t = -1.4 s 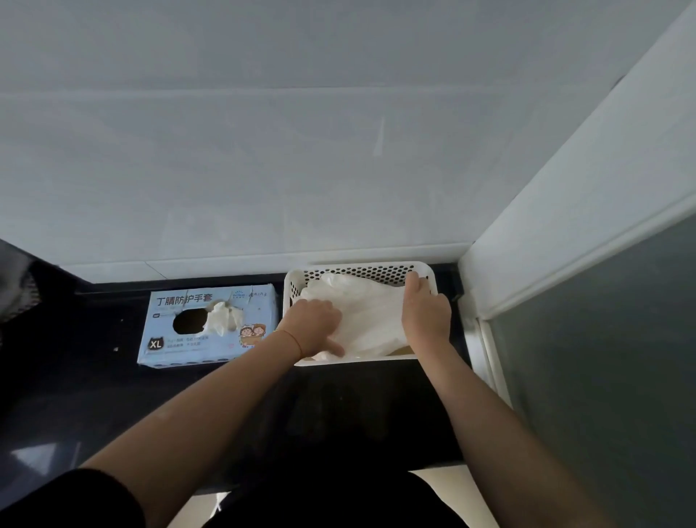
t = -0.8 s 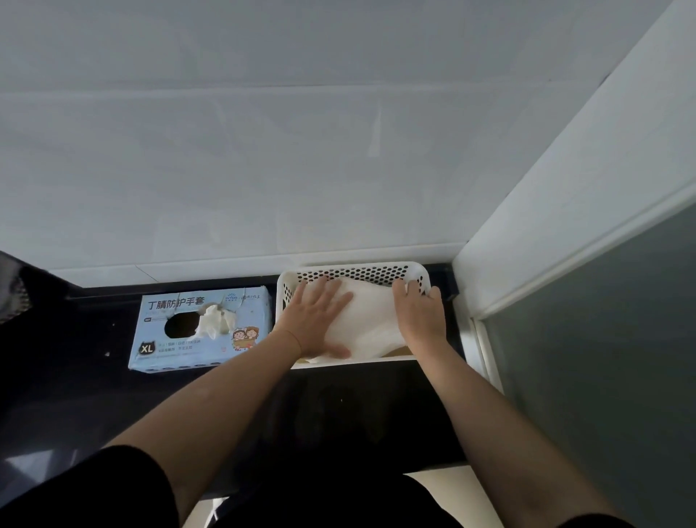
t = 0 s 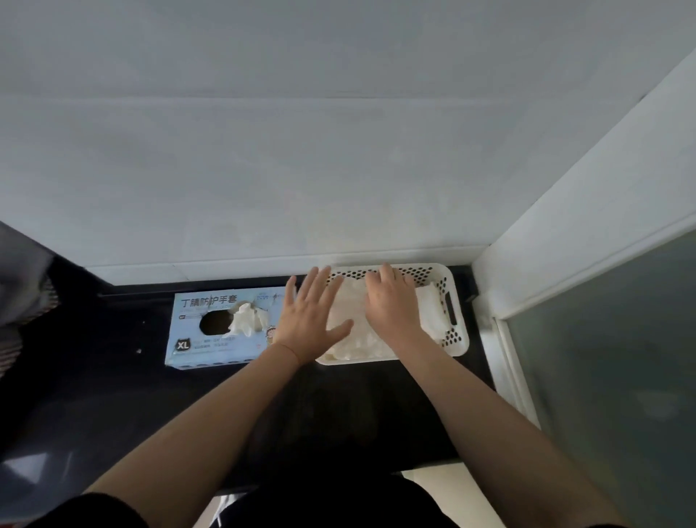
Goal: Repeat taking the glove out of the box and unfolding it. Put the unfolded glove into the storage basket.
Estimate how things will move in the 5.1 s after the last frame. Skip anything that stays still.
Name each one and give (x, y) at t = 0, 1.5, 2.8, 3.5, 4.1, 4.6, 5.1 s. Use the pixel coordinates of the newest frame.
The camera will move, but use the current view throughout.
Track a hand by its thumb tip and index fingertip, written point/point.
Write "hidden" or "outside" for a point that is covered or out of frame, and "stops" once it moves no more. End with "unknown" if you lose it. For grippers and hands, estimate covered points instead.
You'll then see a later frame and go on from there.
white disposable glove: (248, 320) (233, 310) (143, 312) (189, 360) (187, 364) (95, 243) (71, 295)
left hand: (352, 319)/(338, 276) (207, 354)/(188, 285) (149, 268)/(164, 246) (183, 312)/(187, 320) (207, 343)/(222, 319) (123, 217)/(128, 211) (79, 192)/(114, 241)
right hand: (379, 299)/(376, 293) (268, 292)/(269, 304) (188, 263)/(170, 277) (222, 325)/(234, 329) (207, 333)/(211, 326) (119, 176)/(118, 182) (72, 238)/(67, 178)

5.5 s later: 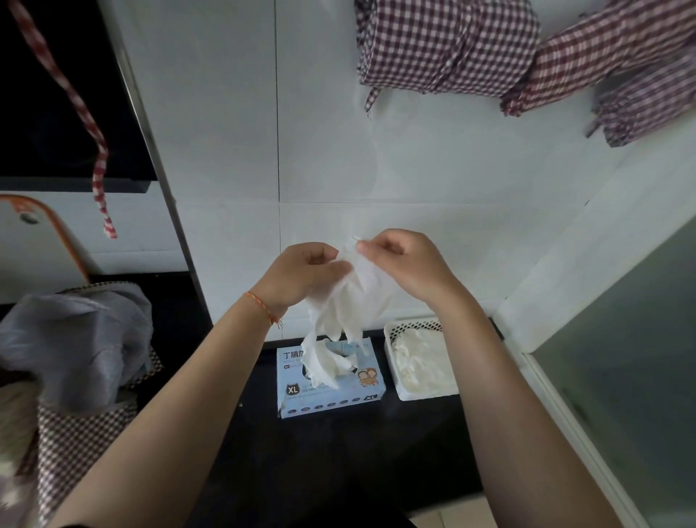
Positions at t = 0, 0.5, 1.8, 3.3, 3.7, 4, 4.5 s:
white disposable glove: (350, 297) (366, 284) (437, 351) (456, 357) (454, 348) stops
left hand: (352, 266)/(343, 271) (357, 286)/(339, 296) (408, 329)/(407, 337) (449, 381)/(437, 342) (407, 345)/(392, 316) (316, 358)/(300, 342) (320, 329)/(317, 340)
right hand: (357, 245)/(371, 261) (391, 233)/(383, 239) (463, 331)/(460, 337) (471, 350)/(466, 346) (413, 330)/(412, 324) (336, 360)/(341, 354) (315, 353)/(326, 343)

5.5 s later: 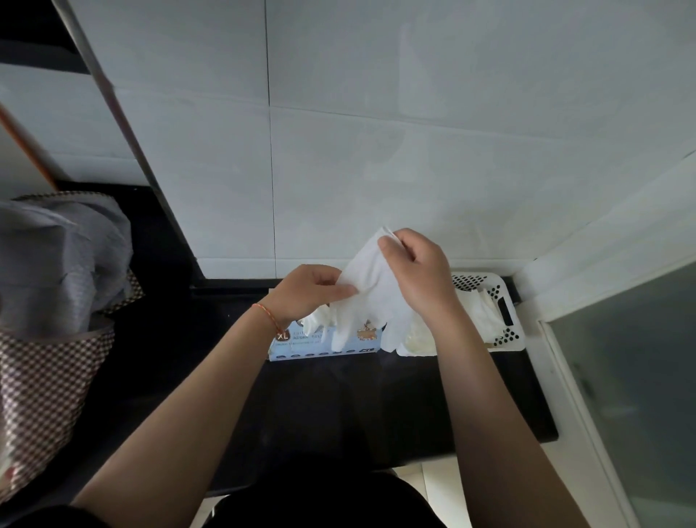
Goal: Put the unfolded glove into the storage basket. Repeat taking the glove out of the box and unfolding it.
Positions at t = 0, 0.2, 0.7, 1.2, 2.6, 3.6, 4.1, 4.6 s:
white disposable glove: (370, 288) (377, 289) (431, 309) (498, 304) (538, 298) (498, 311) stops
white disposable glove: (316, 319) (316, 319) (316, 319) (316, 319) (316, 319) (337, 313) (341, 299) (359, 277)
left hand: (355, 289)/(351, 296) (349, 290)/(346, 297) (385, 292)/(385, 302) (428, 289)/(427, 296) (455, 345)/(442, 296) (331, 290)/(327, 296) (324, 275)/(329, 272) (349, 260)/(347, 250)
right hand: (385, 240)/(406, 261) (406, 243)/(423, 268) (455, 282)/(452, 292) (488, 296)/(481, 301) (489, 310)/(483, 307) (338, 328)/(347, 295) (360, 282)/(360, 296) (375, 249)/(368, 255)

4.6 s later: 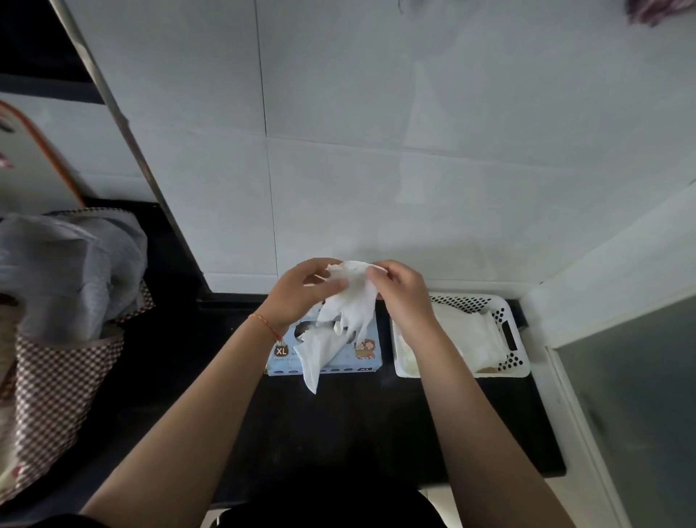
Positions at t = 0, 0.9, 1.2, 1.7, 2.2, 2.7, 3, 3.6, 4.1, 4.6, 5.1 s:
white disposable glove: (353, 296) (376, 296) (402, 301) (445, 340) (468, 337) (467, 338) stops
white disposable glove: (315, 354) (315, 354) (315, 354) (315, 354) (315, 354) (315, 354) (315, 354) (315, 354) (315, 354) (317, 347) (332, 318)
left hand: (343, 280)/(342, 270) (363, 303)/(355, 307) (375, 308)/(356, 314) (418, 319)/(409, 321) (434, 312)/(444, 302) (458, 364)/(450, 314) (453, 368)/(443, 314) (455, 368)/(445, 313) (343, 316)/(342, 306) (308, 331)/(299, 312) (317, 329)/(319, 294)
right hand: (369, 269)/(361, 275) (395, 265)/(399, 264) (437, 273)/(439, 272) (483, 322)/(482, 323) (496, 316)/(494, 317) (494, 319)/(497, 315) (498, 344)/(495, 329) (467, 339)/(477, 322) (389, 331)/(384, 329) (308, 365)/(327, 339) (348, 295)/(341, 301)

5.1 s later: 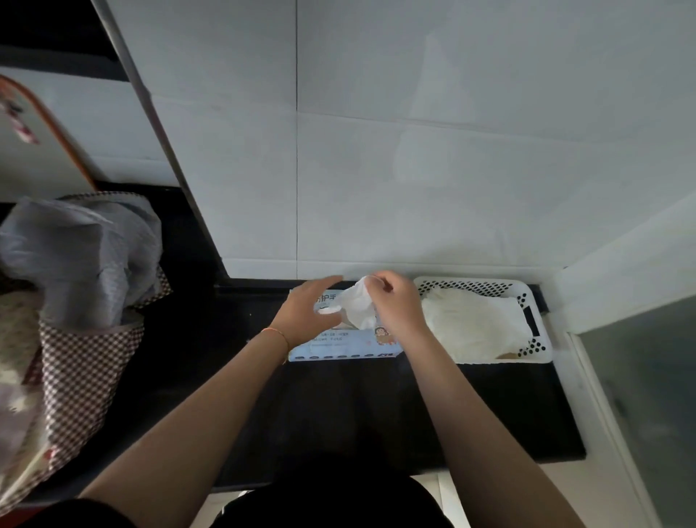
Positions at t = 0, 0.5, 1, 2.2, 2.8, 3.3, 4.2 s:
white disposable glove: (356, 304) (344, 282) (365, 302) (374, 282) (437, 296) (475, 321) (503, 321)
left hand: (340, 314)/(341, 279) (353, 241)/(348, 258) (359, 280)/(353, 277) (361, 282)/(357, 288) (412, 268)/(411, 280) (448, 289)/(444, 298) (484, 343)/(477, 298)
right hand: (373, 280)/(365, 286) (380, 241)/(387, 253) (377, 272)/(381, 269) (399, 247)/(392, 246) (485, 277)/(479, 274) (516, 312)/(509, 312) (525, 318)/(510, 309)

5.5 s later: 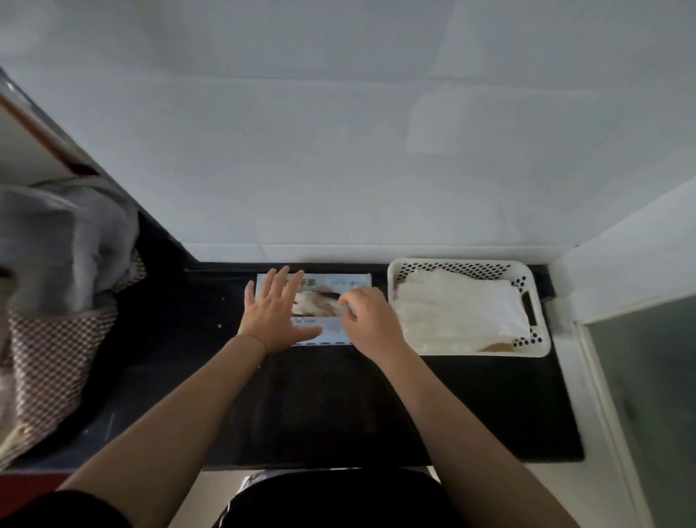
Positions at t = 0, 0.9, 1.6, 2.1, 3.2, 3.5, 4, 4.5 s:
white disposable glove: (313, 303) (307, 303) (306, 290) (291, 259) (359, 280) (396, 298) (445, 312) (461, 310)
left hand: (321, 325)/(300, 269) (307, 329)/(283, 272) (302, 298)/(300, 261) (280, 235)/(278, 240) (313, 265)/(306, 277) (357, 272)/(364, 283) (403, 272)/(405, 283) (449, 291)/(444, 268)
right hand: (347, 305)/(342, 301) (313, 311)/(320, 302) (318, 264)/(322, 264) (310, 238)/(325, 202) (423, 229)/(426, 229) (457, 264)/(453, 265) (505, 285)/(503, 282) (511, 278)/(509, 277)

